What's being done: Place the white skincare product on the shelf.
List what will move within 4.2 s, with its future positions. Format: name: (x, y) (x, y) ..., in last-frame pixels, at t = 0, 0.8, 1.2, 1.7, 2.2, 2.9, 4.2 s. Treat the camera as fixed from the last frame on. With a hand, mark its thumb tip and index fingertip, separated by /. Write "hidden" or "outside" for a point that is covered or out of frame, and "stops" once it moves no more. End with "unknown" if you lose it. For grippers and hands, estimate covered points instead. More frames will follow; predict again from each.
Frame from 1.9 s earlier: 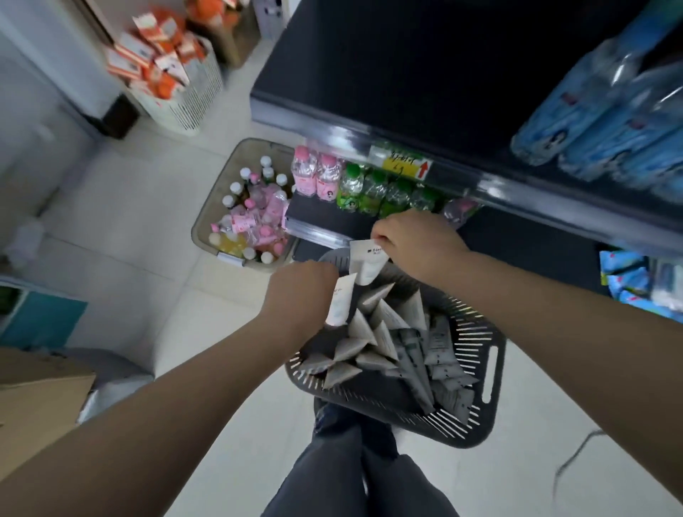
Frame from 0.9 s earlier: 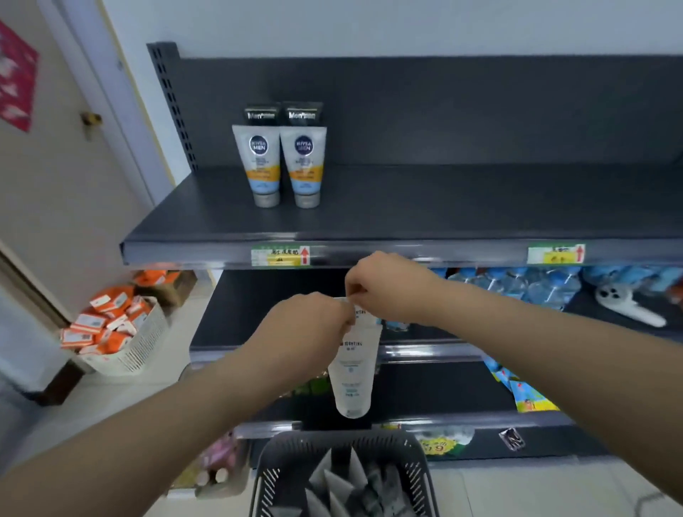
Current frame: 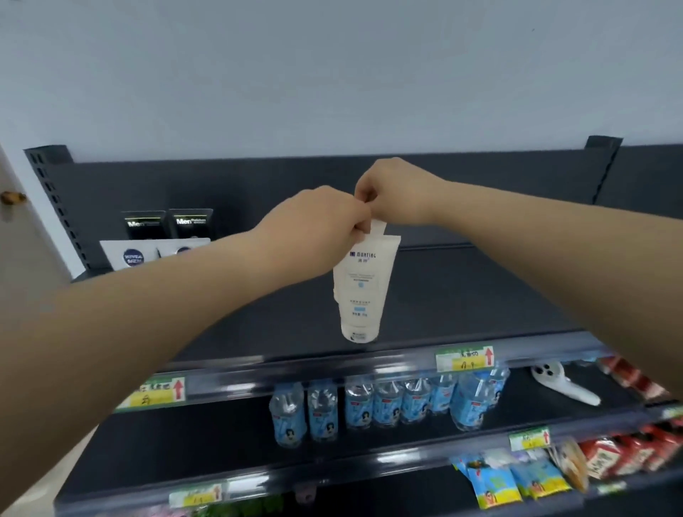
white Manting tube: (375, 228) (373, 215) (373, 211) (375, 216) (368, 215) (363, 212) hidden
white Manting tube: (363, 288) (369, 238) (367, 241) (368, 245) (370, 245) (373, 232) hidden
left hand: (360, 222)/(363, 230) (362, 204)/(363, 211) (360, 208)/(361, 215) (357, 215)/(360, 219) (356, 216)/(354, 211) (286, 254)/(275, 225) outside
right hand: (363, 208)/(362, 220) (369, 200)/(369, 207) (367, 201)/(367, 207) (371, 206)/(366, 214) (364, 205)/(358, 204) (299, 245)/(293, 208) outside

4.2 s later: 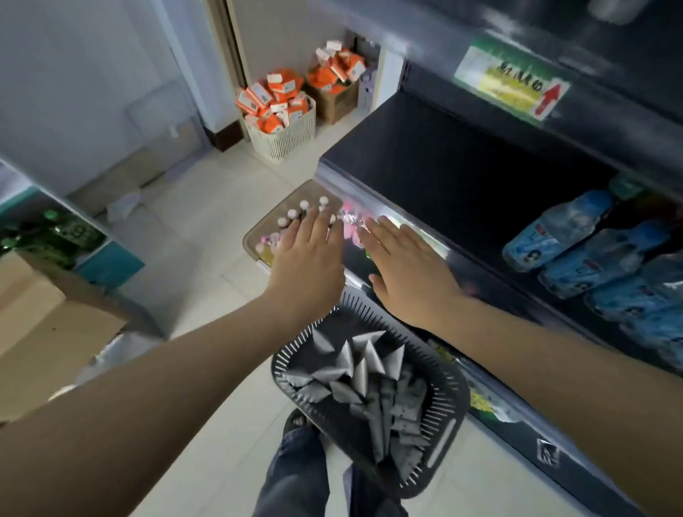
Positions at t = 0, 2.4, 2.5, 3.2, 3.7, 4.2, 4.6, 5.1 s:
white Manting tube: (322, 342) (321, 345) (320, 342) (333, 310) (378, 276) (550, 242) outside hidden
white Manting tube: (297, 378) hidden hidden (309, 347) (343, 306) (488, 283) outside hidden
right hand: (370, 269)/(361, 219) (336, 336)/(335, 340) (334, 334)/(333, 339) (352, 295)/(349, 299) (400, 257)/(395, 266) (568, 187)/(553, 205) outside unknown

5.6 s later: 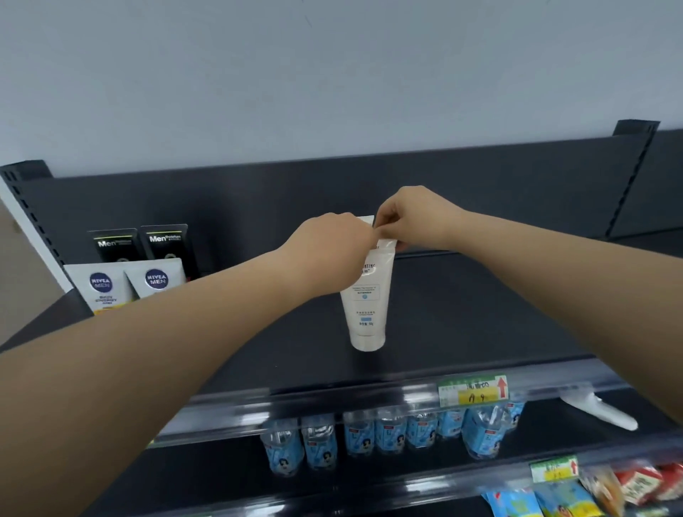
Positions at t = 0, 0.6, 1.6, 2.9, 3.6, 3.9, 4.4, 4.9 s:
white Manting tube: (385, 252) (379, 250) (376, 248) (356, 264) stops
left hand: (354, 242)/(361, 246) (358, 245)/(363, 249) (366, 251)/(359, 256) (101, 458)/(80, 405) outside outside outside outside
right hand: (382, 231)/(380, 240) (375, 237)/(374, 246) (373, 229)/(373, 236) (140, 445)/(120, 391) outside outside outside outside

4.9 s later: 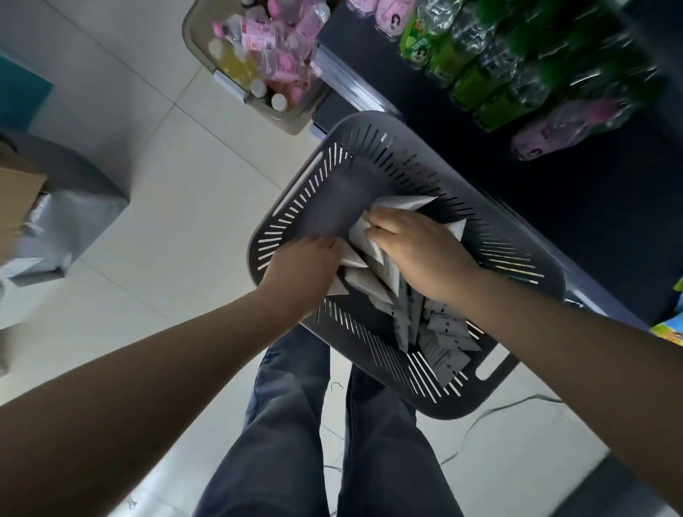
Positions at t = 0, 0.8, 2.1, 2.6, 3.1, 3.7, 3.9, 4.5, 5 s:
white Floral tube: (351, 255) (346, 254) (368, 229) hidden hidden hidden hidden hidden hidden
white Floral tube: (363, 238) (358, 235) (419, 194) outside hidden hidden hidden hidden hidden
left hand: (318, 265)/(338, 247) (313, 267)/(336, 249) (332, 180)/(369, 178) unknown
right hand: (402, 254)/(376, 235) (377, 247)/(363, 212) (469, 151)/(449, 167) unknown

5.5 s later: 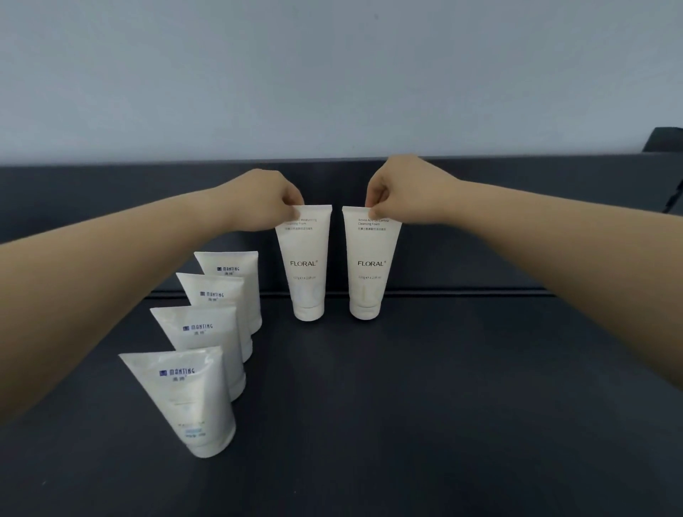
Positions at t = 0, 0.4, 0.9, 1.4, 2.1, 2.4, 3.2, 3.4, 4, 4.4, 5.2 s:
white Floral tube: (368, 262) (363, 266) (361, 266) (358, 250) stops
left hand: (295, 207)/(300, 214) (291, 212)/(298, 218) (288, 217)/(299, 221) (294, 227)/(300, 193) (180, 382)/(178, 311) outside unknown
right hand: (374, 210)/(369, 213) (365, 215)/(360, 218) (368, 212)/(359, 210) (365, 233)/(359, 203) (255, 366)/(239, 277) outside unknown

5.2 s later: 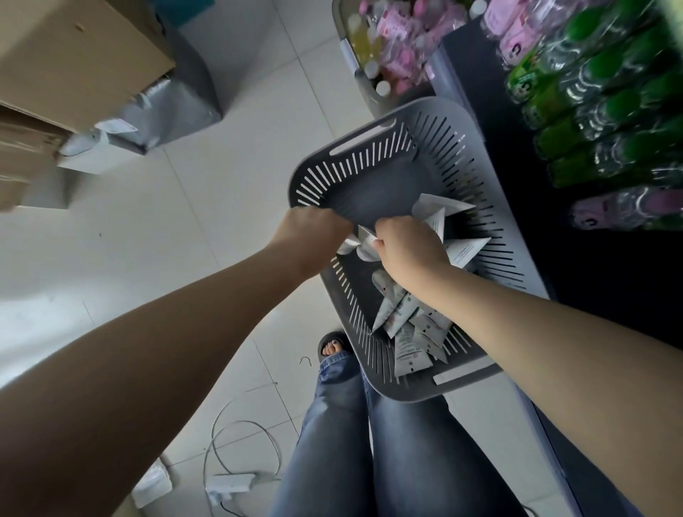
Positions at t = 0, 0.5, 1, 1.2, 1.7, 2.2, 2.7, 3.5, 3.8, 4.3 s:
white Floral tube: (347, 245) (345, 228) (387, 322) (462, 495) hidden hidden hidden hidden hidden hidden
white Floral tube: (368, 245) (387, 223) (486, 285) (617, 414) hidden hidden hidden hidden hidden hidden
left hand: (327, 231)/(342, 228) (322, 205)/(342, 194) (365, 274)/(414, 244) unknown
right hand: (385, 239)/(384, 238) (404, 213)/(417, 220) outside/(633, 367) unknown

